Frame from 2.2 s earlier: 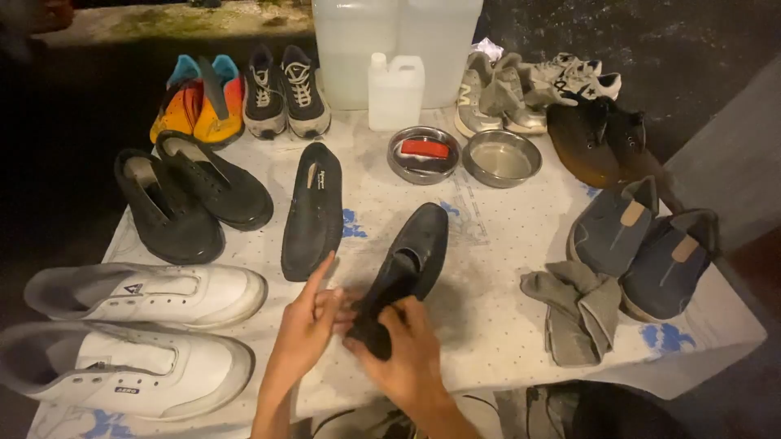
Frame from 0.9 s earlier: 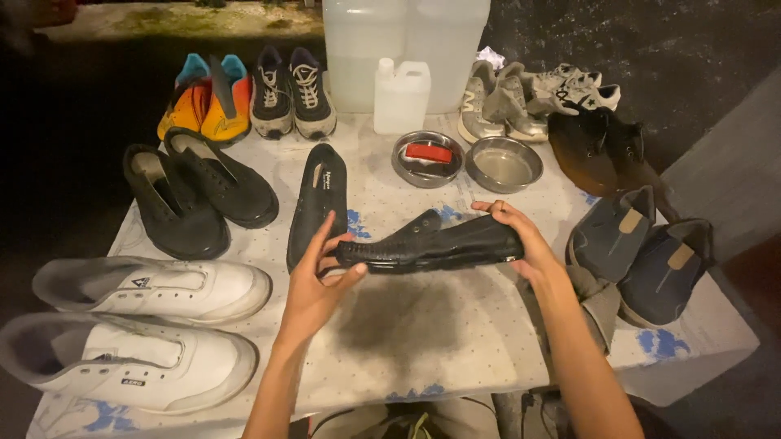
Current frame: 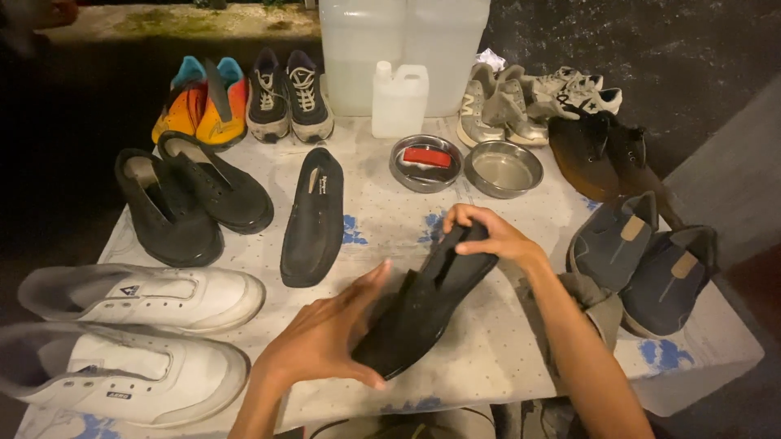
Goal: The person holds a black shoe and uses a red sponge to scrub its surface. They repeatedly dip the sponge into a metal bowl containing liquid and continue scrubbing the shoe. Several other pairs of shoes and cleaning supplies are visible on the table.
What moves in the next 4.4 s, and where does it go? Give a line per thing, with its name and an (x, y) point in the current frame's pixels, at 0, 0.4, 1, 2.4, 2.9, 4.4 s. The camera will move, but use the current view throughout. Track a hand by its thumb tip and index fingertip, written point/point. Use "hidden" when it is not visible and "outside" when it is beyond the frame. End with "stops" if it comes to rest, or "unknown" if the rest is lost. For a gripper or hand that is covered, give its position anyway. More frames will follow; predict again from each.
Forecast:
black leather loafer: (423, 305) (417, 306) (405, 286) (392, 286) (388, 284) (379, 274)
red scrubbing sponge brush: (427, 157) (427, 157) (420, 157) (419, 161) (425, 146) (431, 127)
left hand: (381, 392)/(388, 262) (436, 292)/(451, 232) (407, 259)/(424, 247) (398, 274)/(426, 248) (388, 263)/(411, 233) (392, 252)/(395, 217)
right hand: (454, 246)/(473, 229) (429, 192)/(461, 209) (422, 169)/(422, 148) (433, 168)/(421, 156) (431, 163)/(428, 138) (434, 141)/(429, 114)

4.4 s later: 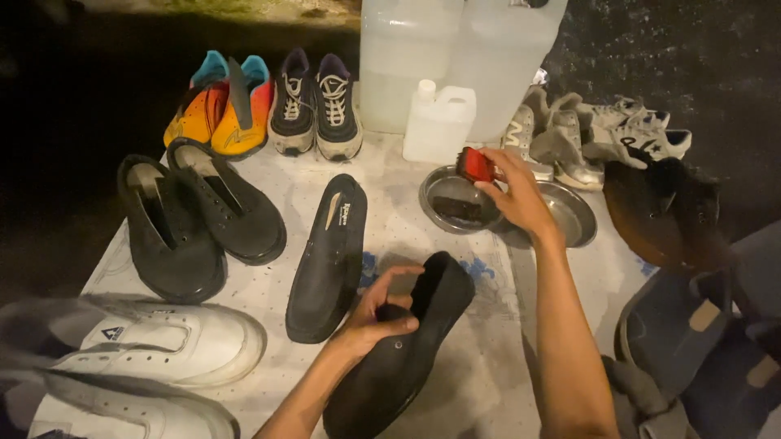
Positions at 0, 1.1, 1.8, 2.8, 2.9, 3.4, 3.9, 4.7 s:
red scrubbing sponge brush: (476, 166) (481, 162) (505, 108) (483, 163) (490, 146) (464, 188) (475, 172) (507, 109)
left hand: (419, 324)/(424, 275) (405, 316)/(413, 265) (422, 332)/(434, 279) (432, 324)/(434, 264) (425, 318)/(429, 261) (422, 315)/(429, 264) (424, 321)/(432, 266) (420, 326)/(438, 286)
right hand: (477, 182)/(476, 150) (477, 178)/(482, 147) (503, 125)/(503, 87) (458, 149)/(461, 166) (453, 164)/(466, 175) (460, 178)/(461, 161) (450, 162)/(461, 181) (510, 105)/(511, 99)

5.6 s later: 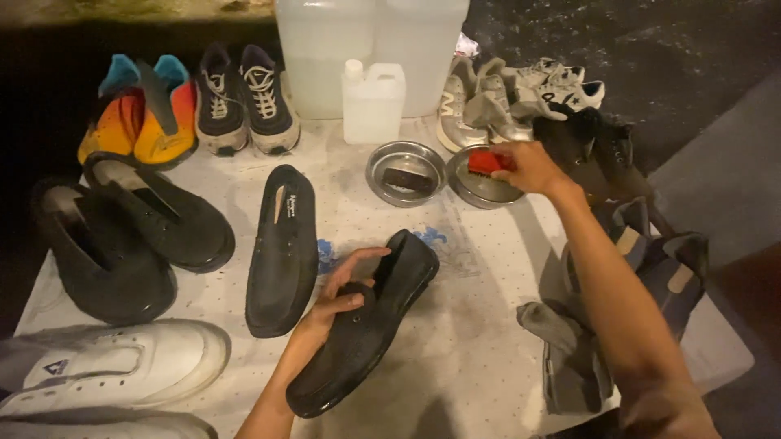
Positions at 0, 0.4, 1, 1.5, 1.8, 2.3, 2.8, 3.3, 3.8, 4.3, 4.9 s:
red scrubbing sponge brush: (487, 162) (487, 171) (505, 143) (510, 137) (508, 142) (502, 147) (501, 151) (499, 152) (498, 151) (500, 148) (513, 147)
left hand: (369, 294)/(388, 242) (364, 296)/(386, 253) (367, 294)/(392, 250) (368, 299)/(387, 251) (360, 298)/(382, 240) (375, 302)/(381, 245) (386, 315)/(390, 261) (362, 320)/(385, 253) (380, 315)/(396, 250) (382, 307)/(389, 257) (381, 304)/(397, 277)
right hand: (489, 177)/(487, 153) (492, 183)/(485, 163) (504, 158)/(512, 130) (507, 154)/(517, 125) (504, 157)/(512, 124) (504, 163)/(506, 132) (501, 165)/(503, 136) (501, 166)/(501, 139) (498, 165)/(498, 136) (501, 159)/(500, 129) (509, 154)/(515, 119)

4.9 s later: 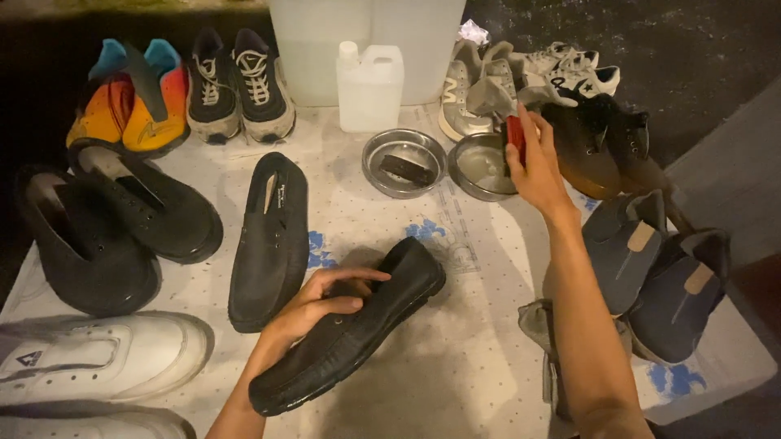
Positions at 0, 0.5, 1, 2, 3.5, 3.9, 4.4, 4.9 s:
right hand: (510, 146)/(517, 108) (486, 166)/(503, 131) (492, 176)/(527, 117) (491, 158)/(517, 128) (486, 164)/(515, 136) (492, 148)/(529, 119) (499, 145)/(533, 110) (505, 136)/(521, 121)

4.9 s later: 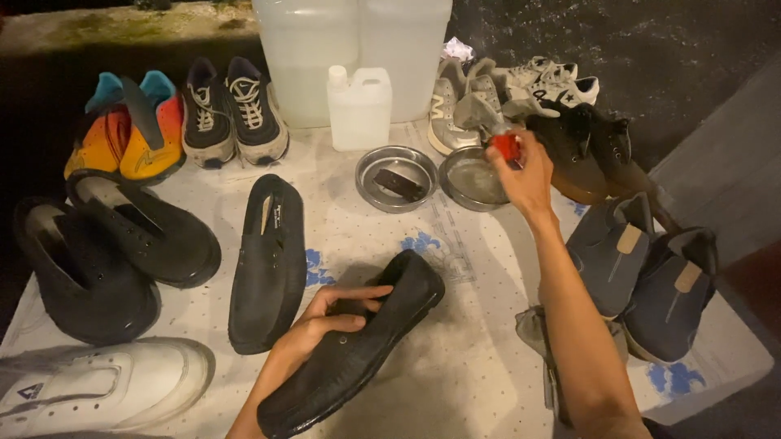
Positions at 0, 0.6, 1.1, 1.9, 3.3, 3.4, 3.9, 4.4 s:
red scrubbing sponge brush: (505, 149) (488, 167) (492, 158) (505, 141) (505, 153) (490, 167) (510, 153) (504, 155)
right hand: (491, 149)/(506, 134) (474, 181)/(488, 146) (474, 167)/(492, 142) (486, 152)/(511, 124) (482, 166)/(509, 135) (473, 179)/(493, 145) (494, 162)/(517, 135) (486, 167)/(510, 138)

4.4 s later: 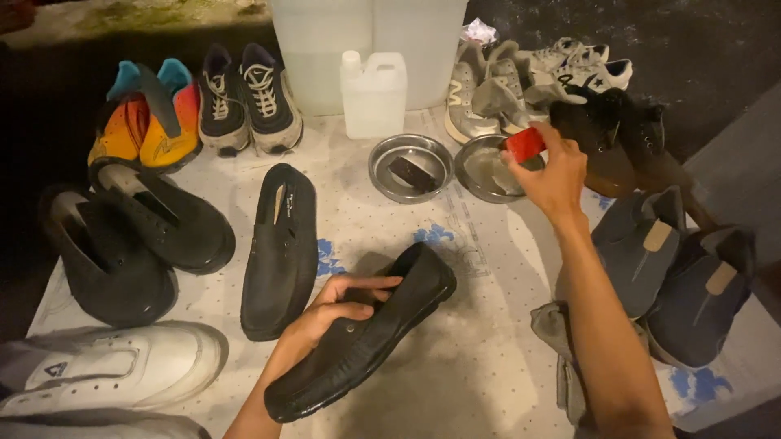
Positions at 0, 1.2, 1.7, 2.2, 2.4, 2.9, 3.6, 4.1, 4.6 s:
black leather loafer: (362, 335) (362, 329) (363, 335) (362, 336) (364, 325) (362, 335) (360, 338) (349, 338) (346, 342)
red scrubbing sponge brush: (525, 145) (531, 145) (527, 149) (527, 147) (542, 132) (517, 151) (527, 145) (424, 289) (400, 311)
left hand: (376, 313)/(396, 279) (374, 302)/(388, 270) (377, 317)/(399, 277) (379, 312)/(397, 277) (377, 303)/(397, 269) (378, 317)/(399, 278) (378, 319)/(398, 282) (379, 312)/(396, 278) (361, 276)/(398, 275)
right hand: (505, 158)/(531, 127) (508, 156)/(536, 123) (504, 162)/(533, 136) (504, 157)/(534, 135) (525, 134)/(537, 115) (497, 160)/(521, 131) (505, 155)/(528, 133) (402, 323)/(418, 263) (397, 345)/(398, 289)

